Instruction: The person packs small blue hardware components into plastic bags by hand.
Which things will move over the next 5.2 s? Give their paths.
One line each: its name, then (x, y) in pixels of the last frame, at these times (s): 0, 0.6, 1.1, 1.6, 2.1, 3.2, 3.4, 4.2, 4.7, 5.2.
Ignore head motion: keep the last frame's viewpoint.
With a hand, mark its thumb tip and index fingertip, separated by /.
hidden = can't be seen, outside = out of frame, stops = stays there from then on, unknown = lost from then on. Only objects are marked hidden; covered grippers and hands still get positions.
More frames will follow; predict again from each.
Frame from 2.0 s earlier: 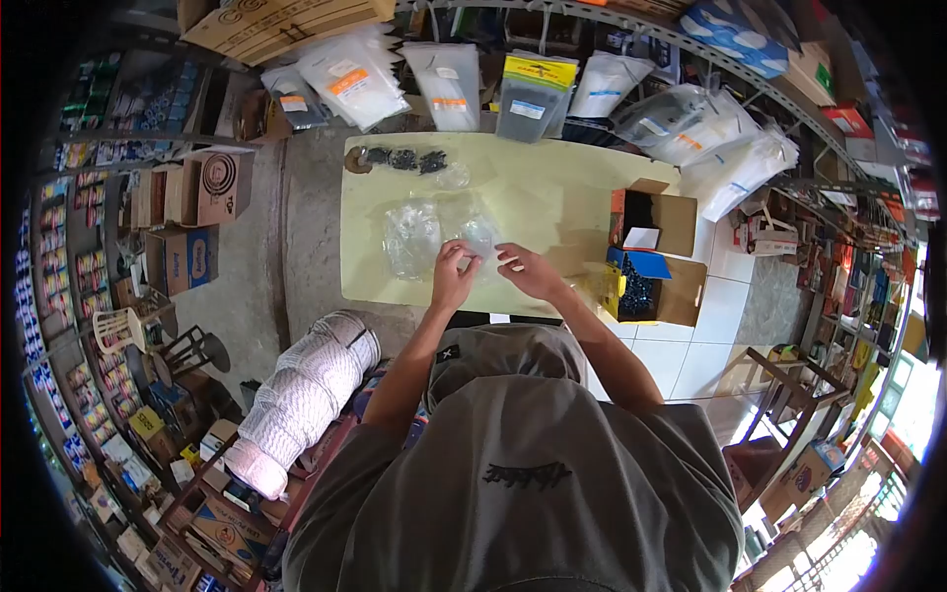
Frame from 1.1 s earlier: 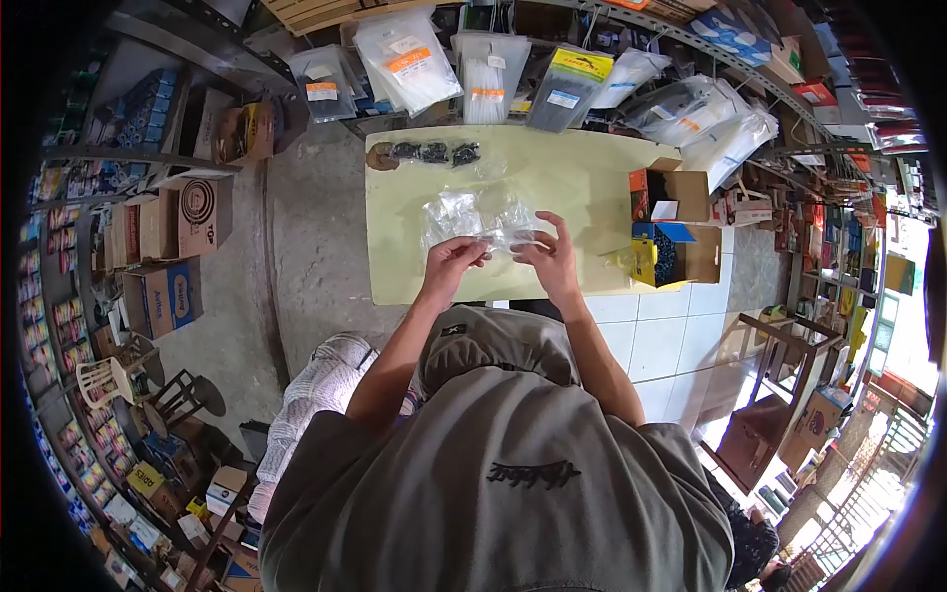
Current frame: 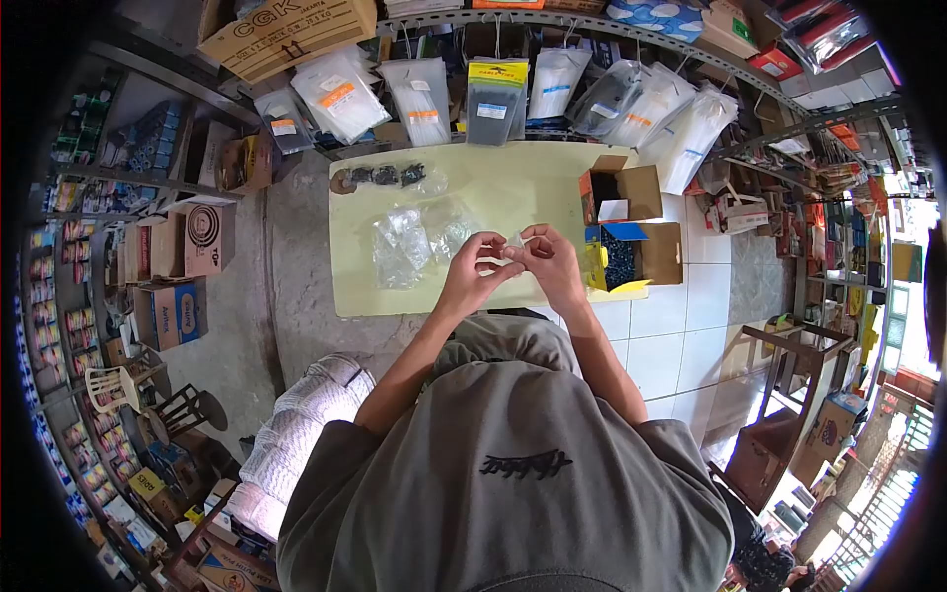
small clear plastic bag: (511, 249) (501, 261) (478, 248) (478, 236) (473, 238) (504, 269) (510, 270) (519, 279) (516, 293) (534, 292)
left hand: (517, 266)/(505, 243) (496, 263)/(492, 247) (477, 251)/(472, 239) (470, 253)/(468, 235) (469, 244)/(464, 228) (507, 277)/(509, 248) (514, 274)/(511, 248) (523, 281)/(522, 259) (535, 300)/(528, 282) (552, 299)/(544, 282)
right hand: (510, 250)/(521, 237) (507, 263)/(515, 251) (496, 258)/(491, 248) (490, 243)/(488, 221) (487, 255)/(478, 226) (499, 270)/(501, 259) (504, 271)/(505, 261) (519, 289)/(516, 271) (598, 269)/(591, 267) (619, 264)/(617, 246)

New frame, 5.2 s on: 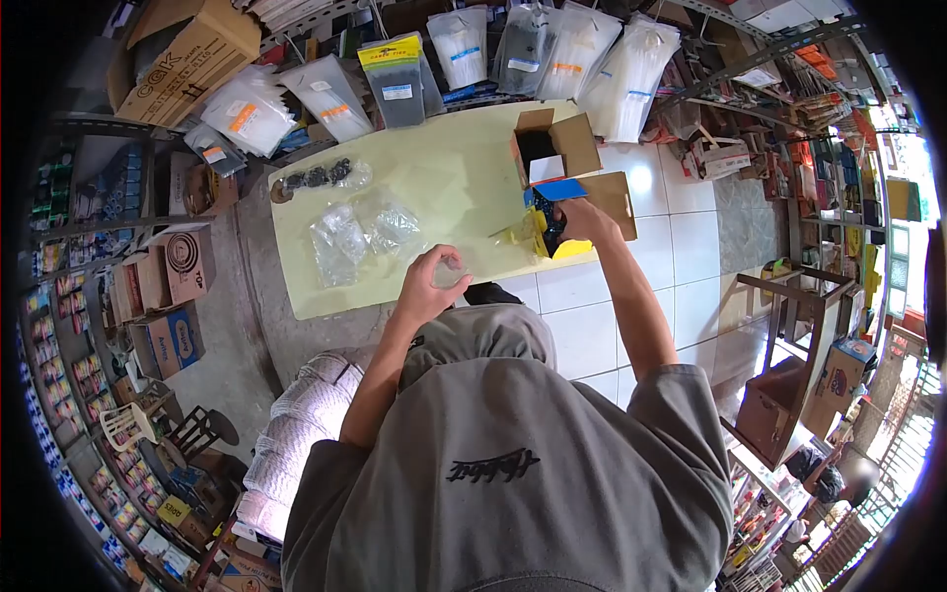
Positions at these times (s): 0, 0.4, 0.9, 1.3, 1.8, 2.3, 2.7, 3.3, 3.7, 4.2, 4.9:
small clear plastic bag: (447, 274) (450, 272) (450, 267) (457, 269) (446, 273) (440, 277) (429, 275) (414, 270) (394, 266) (380, 277) (380, 283)
handful of small blue screws: hidden hidden hidden hidden hidden hidden hidden (573, 213) (558, 227) (485, 193) (490, 195)
left hand: (468, 279)/(456, 261) (472, 273)/(461, 258) (473, 270)/(462, 253) (479, 273)/(467, 255) (470, 276)/(456, 259) (464, 277)/(450, 261) (453, 275)/(439, 261) (439, 270)/(427, 258) (416, 265)/(404, 253) (401, 274)/(389, 263) (400, 277)/(387, 267)
right hand: (562, 226)/(557, 207) (570, 239)/(573, 224) (561, 235)/(557, 228) (560, 238)/(554, 225) (555, 240)/(542, 199) (552, 224)/(542, 196) (549, 220)/(539, 195) (561, 214)/(559, 216) (555, 220)/(555, 208) (479, 197)/(480, 186) (507, 225)/(501, 198)

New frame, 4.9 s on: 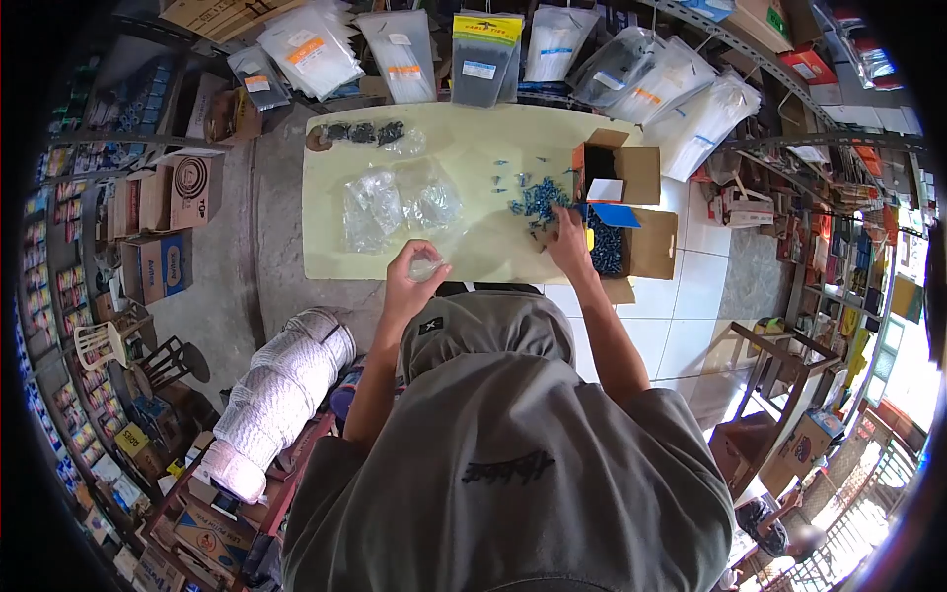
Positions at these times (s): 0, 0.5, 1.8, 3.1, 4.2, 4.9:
small clear plastic bag: (423, 268) (450, 257) (398, 252) (433, 247) (427, 250) (442, 244)
left hand: (446, 266)/(434, 253) (476, 257)/(462, 241) (419, 255)/(404, 239) (454, 250)/(441, 231) (449, 252)/(435, 236) (466, 249)/(457, 226)
right hand: (554, 234)/(556, 207) (543, 249)/(542, 244) (485, 201)/(485, 196) (483, 200)/(485, 192) (499, 192)/(496, 185) (456, 246)/(456, 233)

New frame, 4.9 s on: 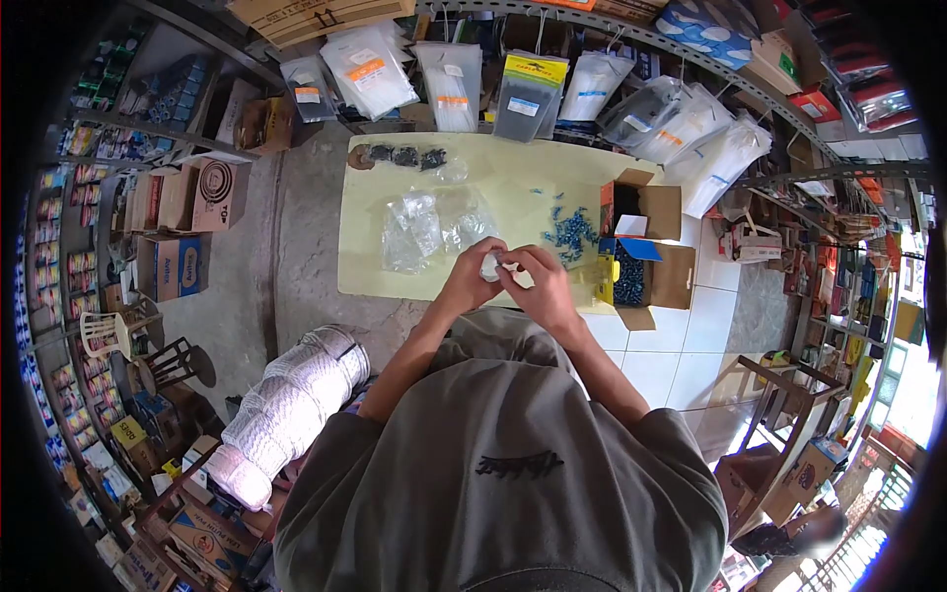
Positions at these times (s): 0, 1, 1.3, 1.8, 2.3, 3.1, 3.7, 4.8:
left hand: (512, 273)/(505, 252) (498, 281)/(486, 266) (518, 274)/(511, 256) (514, 284)/(505, 267) (502, 277)/(493, 261) (520, 278)/(511, 262) (509, 275)/(499, 258) unknown
right hand: (506, 269)/(508, 257) (528, 213)/(525, 206) (508, 271)/(507, 256) (562, 198)/(560, 190) (540, 205)/(541, 196) (561, 211)/(561, 203) (566, 205)/(565, 201) (556, 213)/(558, 205)

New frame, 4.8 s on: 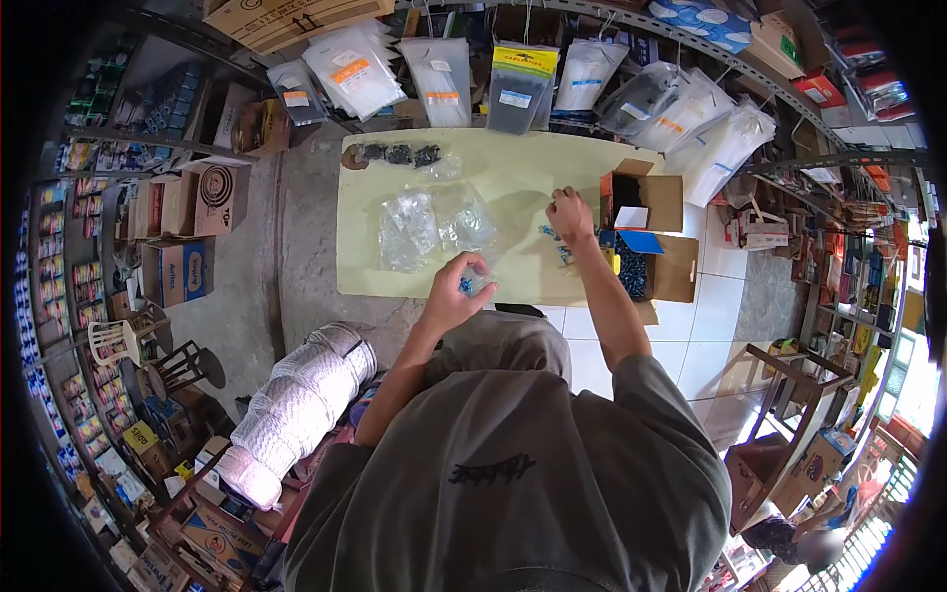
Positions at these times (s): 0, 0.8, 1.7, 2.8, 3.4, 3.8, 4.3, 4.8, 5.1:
small clear plastic bag: hidden (501, 271) (501, 265) (495, 272) (491, 278) (475, 282) (482, 279) (486, 275) (495, 277)
right hand: (554, 206)/(556, 198) (555, 227)/(562, 212) (523, 268)/(520, 259) (524, 251)/(523, 237) (553, 231)/(551, 222) (546, 234)/(544, 228) (535, 229)/(538, 223) (498, 282)/(498, 271) (514, 270)/(522, 260)

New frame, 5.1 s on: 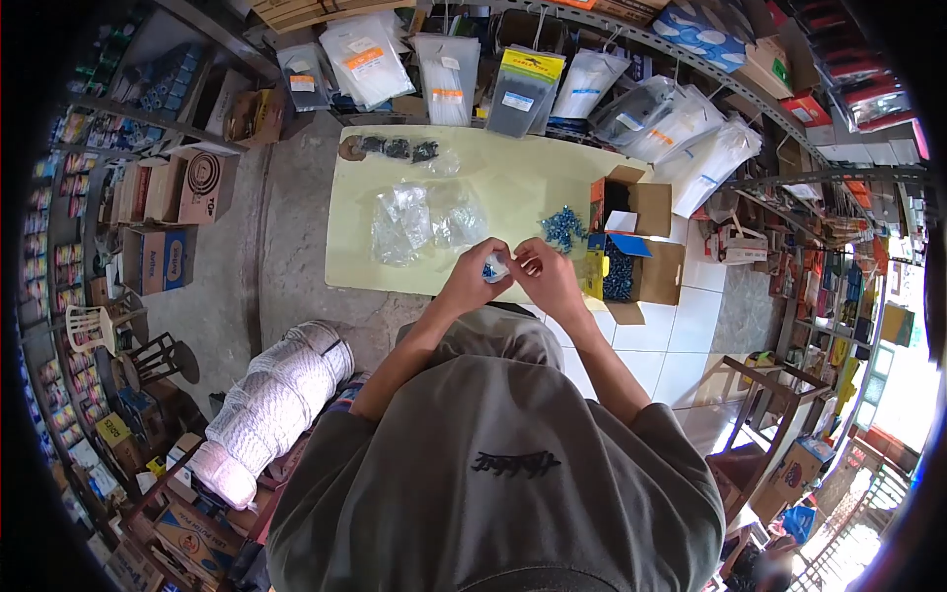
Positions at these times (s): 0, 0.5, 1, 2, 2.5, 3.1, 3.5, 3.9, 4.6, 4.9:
left hand: (512, 277)/(506, 253) (501, 279)/(502, 257) (488, 274)/(485, 266) (490, 276)/(482, 271) (486, 272)/(481, 269) stops
right hand: (514, 261)/(522, 252) (510, 266)/(511, 255) (514, 272)/(515, 257) (528, 271)/(534, 265) (552, 260)/(554, 258) (505, 281)/(504, 275) (537, 262)/(537, 255) (555, 253)/(559, 250) (506, 277)/(509, 268) (538, 262)/(542, 256)

